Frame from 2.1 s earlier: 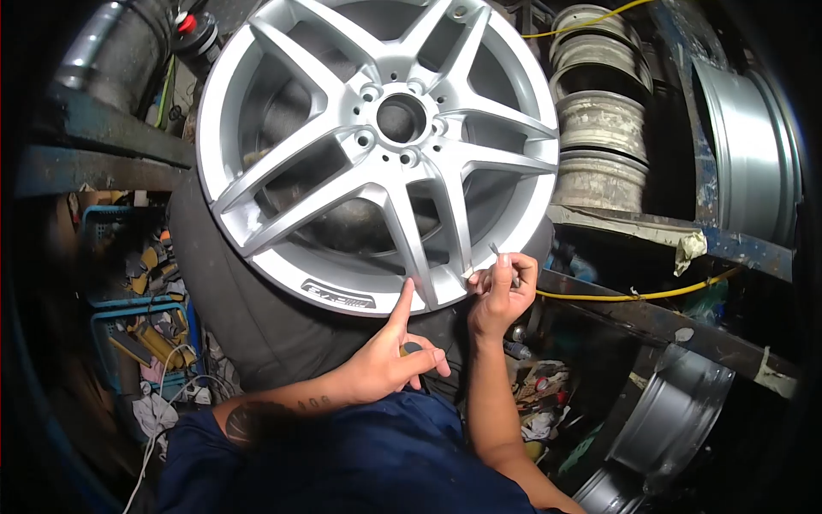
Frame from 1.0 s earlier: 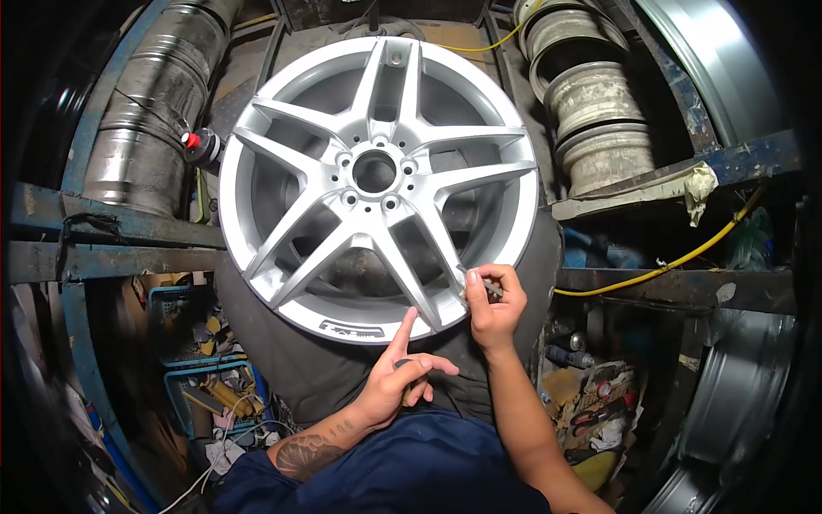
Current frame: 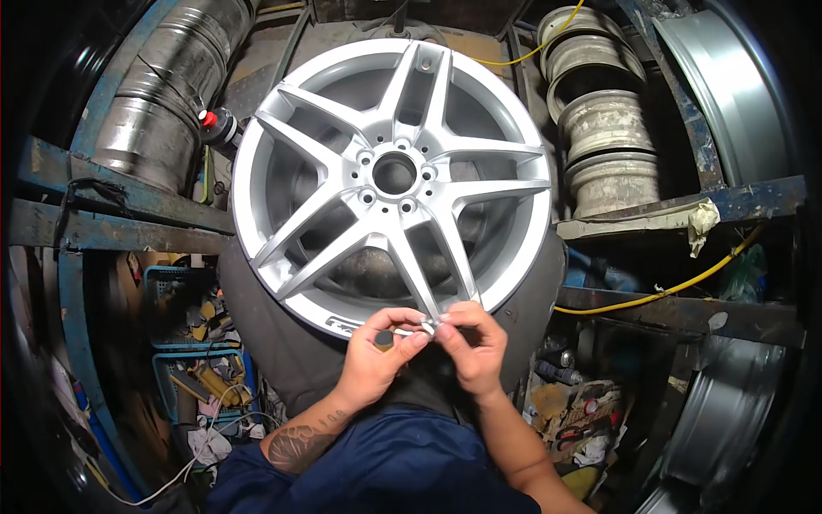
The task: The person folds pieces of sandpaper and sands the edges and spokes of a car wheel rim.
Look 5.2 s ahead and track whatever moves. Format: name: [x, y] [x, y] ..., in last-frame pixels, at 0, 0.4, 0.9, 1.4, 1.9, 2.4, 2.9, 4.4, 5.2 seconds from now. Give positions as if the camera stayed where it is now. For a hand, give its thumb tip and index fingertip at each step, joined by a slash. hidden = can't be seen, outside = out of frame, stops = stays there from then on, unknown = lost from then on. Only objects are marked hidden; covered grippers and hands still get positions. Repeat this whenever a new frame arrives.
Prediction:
folded grey sandpaper piece: [428, 326] [405, 333] [410, 345] [426, 347] [417, 319] [420, 318] [428, 321] [409, 310] [406, 313]
rolled yellow-backed sandpaper: [384, 339] [368, 344] [366, 353] [389, 361] hidden hidden hidden hidden hidden
left hand: [422, 335]/[423, 319] [406, 338]/[406, 331] [403, 349]/[407, 341] [419, 361]/[431, 348] [432, 382]/[428, 375] [424, 382]/[417, 377] [426, 386]/[419, 380] [428, 382]/[425, 375] [423, 378]/[431, 367]
right hand: [440, 328]/[444, 320] [420, 332]/[412, 330] [420, 347]/[421, 343] [435, 348]/[437, 340] [422, 326]/[422, 320] [421, 321]/[424, 318] [427, 325]/[424, 315] [422, 328]/[413, 314] [420, 325]/[400, 304]

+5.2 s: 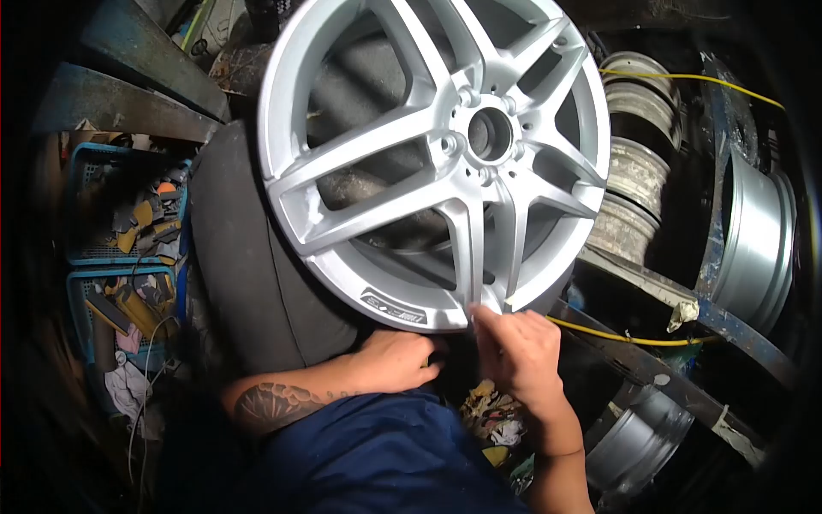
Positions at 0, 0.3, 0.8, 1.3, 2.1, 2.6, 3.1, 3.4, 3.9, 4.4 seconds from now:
folded grey sandpaper piece: [473, 312] [456, 305] hidden hidden hidden [556, 321] [537, 290] [543, 292] [561, 295] [567, 297]
rolled yellow-backed sandpaper: hidden hidden hidden hidden hidden [440, 372] [458, 367] [456, 357] [460, 359] [453, 361]
left hand: [439, 367]/[441, 353] [436, 367]/[434, 352] [437, 367]/[419, 360] [436, 367]/[426, 355] [437, 364]/[425, 351] [460, 380]/[470, 327] [485, 372]/[453, 303] [489, 357]/[449, 299] stops
right hand: [480, 326]/[474, 304] [469, 323]/[463, 303] [470, 320]/[468, 310] [467, 316]/[469, 309] [467, 315]/[466, 306] [556, 327]/[558, 314] [534, 295]/[536, 283] [541, 298]/[544, 285] [563, 306]/[564, 282] [565, 306]/[567, 284]

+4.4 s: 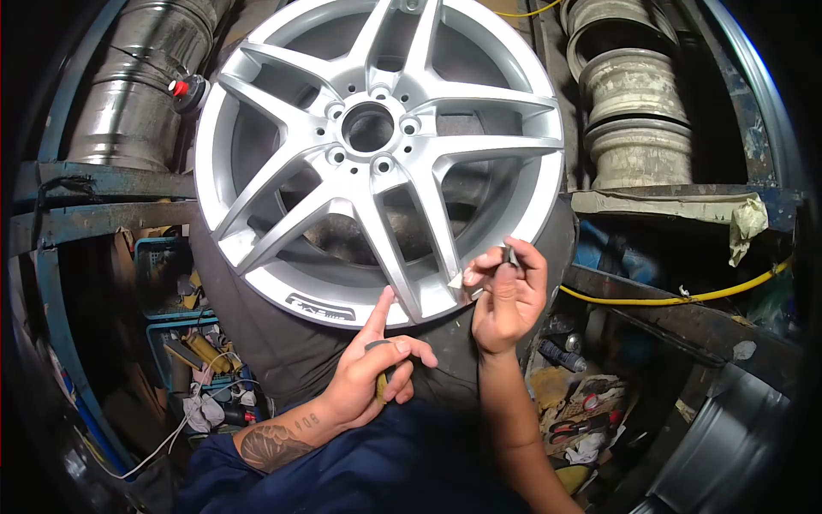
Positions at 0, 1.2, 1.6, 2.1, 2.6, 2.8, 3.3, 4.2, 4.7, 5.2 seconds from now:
folded grey sandpaper piece: [510, 257] [459, 334] [444, 321] [396, 316] [387, 305] [382, 296] [384, 316] [460, 263] stops
rolled yellow-backed sandpaper: [379, 356] [369, 364] [372, 368] [390, 371] [385, 375] hidden hidden [361, 362] [376, 367] [387, 367]
left hand: [399, 346]/[388, 296] [383, 356]/[395, 298] [386, 374]/[401, 314] [398, 380]/[393, 372] [388, 378]/[393, 367] [386, 378]/[395, 364] [389, 379]/[401, 364] [380, 380]/[403, 320] [396, 367]/[393, 303] [409, 364]/[393, 298]
right hand: [506, 269]/[507, 240] [465, 355]/[466, 342] [459, 334]/[439, 311] [402, 325]/[394, 306] [396, 314]/[389, 300] [390, 306]/[385, 296] [387, 321]/[376, 306] [448, 269]/[447, 253] [445, 248]/[449, 235] [449, 245]/[451, 232]

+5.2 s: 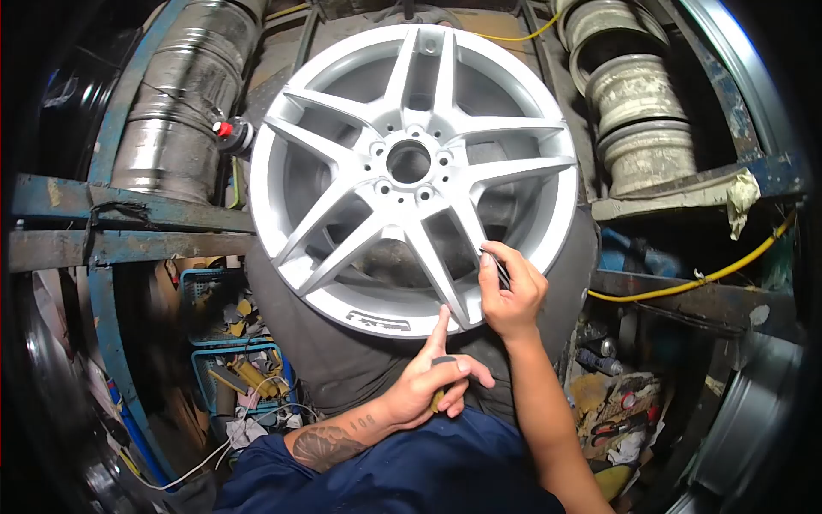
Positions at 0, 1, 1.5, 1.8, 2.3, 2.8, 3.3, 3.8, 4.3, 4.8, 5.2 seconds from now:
folded grey sandpaper piece: [498, 269] [500, 269] [521, 253] [523, 255] [529, 257] [512, 256] [505, 251] [504, 249] [507, 250] [518, 253] [506, 259]
rolled yellow-backed sandpaper: [442, 368] [452, 366] [443, 375] [443, 360] hidden hidden hidden [421, 348] [428, 355] [417, 364] [408, 371]
left hand: [462, 360]/[443, 308] [471, 354]/[440, 309] [463, 345]/[435, 303] [467, 354]/[440, 304] [406, 290]/[418, 241] [422, 329]/[435, 274] [434, 350]/[421, 294] [433, 352]/[434, 308] [438, 363]/[440, 311] [441, 376]/[437, 312] [422, 370]/[416, 311]
right hand: [489, 257]/[489, 245] [488, 258]/[492, 243] [513, 260]/[516, 240] [523, 260]/[522, 249] [520, 258]/[535, 241] [507, 260]/[513, 242] [500, 254]/[506, 236] [497, 253]/[503, 235] [499, 253]/[506, 234] [508, 256]/[513, 239] [500, 263]/[501, 246]

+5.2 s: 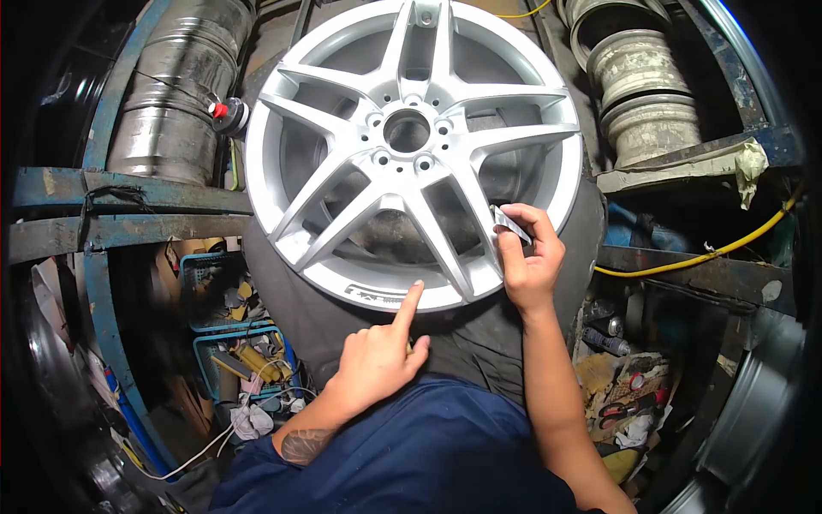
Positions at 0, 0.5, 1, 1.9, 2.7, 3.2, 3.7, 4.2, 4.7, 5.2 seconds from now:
folded grey sandpaper piece: [510, 225] [507, 226] [502, 235] hidden [407, 333] [404, 333] [400, 357] [407, 345] [411, 338] [412, 340]
rolled yellow-backed sandpaper: [410, 347] [377, 336] [383, 335] hidden [347, 323] [350, 326] [365, 331] [355, 342] [360, 341] [359, 336]
left hand: [425, 346]/[417, 283] [393, 330]/[385, 287] [400, 327]/[399, 290] [386, 319]/[390, 283] [375, 329]/[392, 327] [385, 331]/[391, 317] [391, 330]/[405, 311] [389, 335]/[391, 326] [396, 330]/[398, 320] [396, 331]/[396, 319]
right hand: [504, 229]/[504, 211] [498, 227]/[500, 210] [495, 240]/[496, 222] [430, 332]/[420, 323] [437, 352]/[399, 353] [445, 352]/[423, 339] [421, 357]/[415, 343] [421, 329]/[417, 318] [424, 329]/[423, 318] [426, 325]/[427, 321]

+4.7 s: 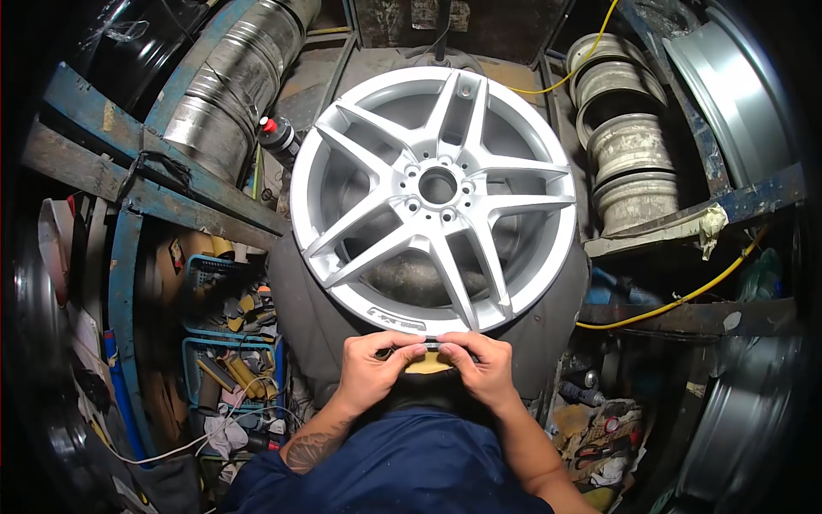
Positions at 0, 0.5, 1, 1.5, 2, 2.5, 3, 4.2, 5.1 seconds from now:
folded grey sandpaper piece: [429, 355] [432, 354] [433, 357] [429, 351] [427, 359] [439, 349] [436, 351] [419, 364] [435, 315]
rolled yellow-backed sandpaper: [383, 353] [384, 348] [386, 342] [383, 342] [383, 354] [389, 359] [406, 372] [373, 365] [378, 330]
left hand: [417, 347]/[419, 339] [420, 345]/[420, 336] [422, 353]/[422, 349] [421, 347]/[419, 341] [424, 358]/[422, 351] [427, 361]/[424, 348] [428, 369]/[436, 332] [412, 367]/[410, 358] [409, 325]/[405, 311]
right hand: [442, 347]/[441, 338] [445, 343]/[446, 340] [442, 351]/[440, 342] [438, 350]/[437, 341] [439, 363]/[440, 351] [441, 347]/[440, 340] [438, 348]/[438, 342] [419, 369]/[418, 360] [444, 328]/[442, 316]

